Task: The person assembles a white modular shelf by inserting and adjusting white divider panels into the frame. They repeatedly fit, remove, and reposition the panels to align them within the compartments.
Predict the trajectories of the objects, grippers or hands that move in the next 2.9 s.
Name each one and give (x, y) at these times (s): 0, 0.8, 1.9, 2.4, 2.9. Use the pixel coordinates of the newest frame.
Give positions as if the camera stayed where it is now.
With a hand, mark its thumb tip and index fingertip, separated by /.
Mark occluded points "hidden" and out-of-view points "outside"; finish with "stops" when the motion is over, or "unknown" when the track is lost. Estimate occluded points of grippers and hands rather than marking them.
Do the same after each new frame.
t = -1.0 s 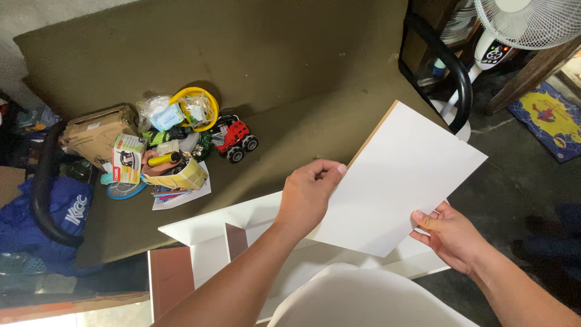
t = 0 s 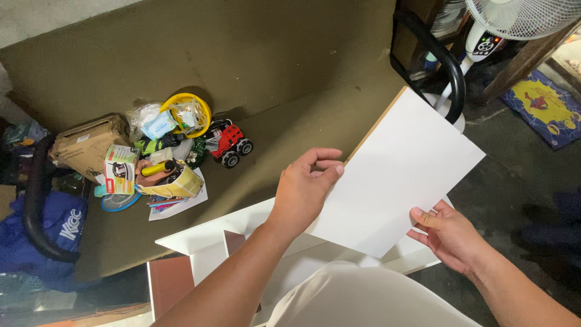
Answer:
white rectangular divider panel: (394, 174) (415, 193) (419, 242) (444, 228) (479, 218)
left hand: (340, 169)/(337, 157) (363, 173)/(366, 171) (372, 218)/(370, 214) (396, 216)/(396, 215) (417, 226)/(413, 221)
right hand: (415, 207)/(410, 203) (447, 224)/(448, 212) (463, 283)/(455, 265) (502, 262)/(493, 258) (522, 244)/(519, 237)

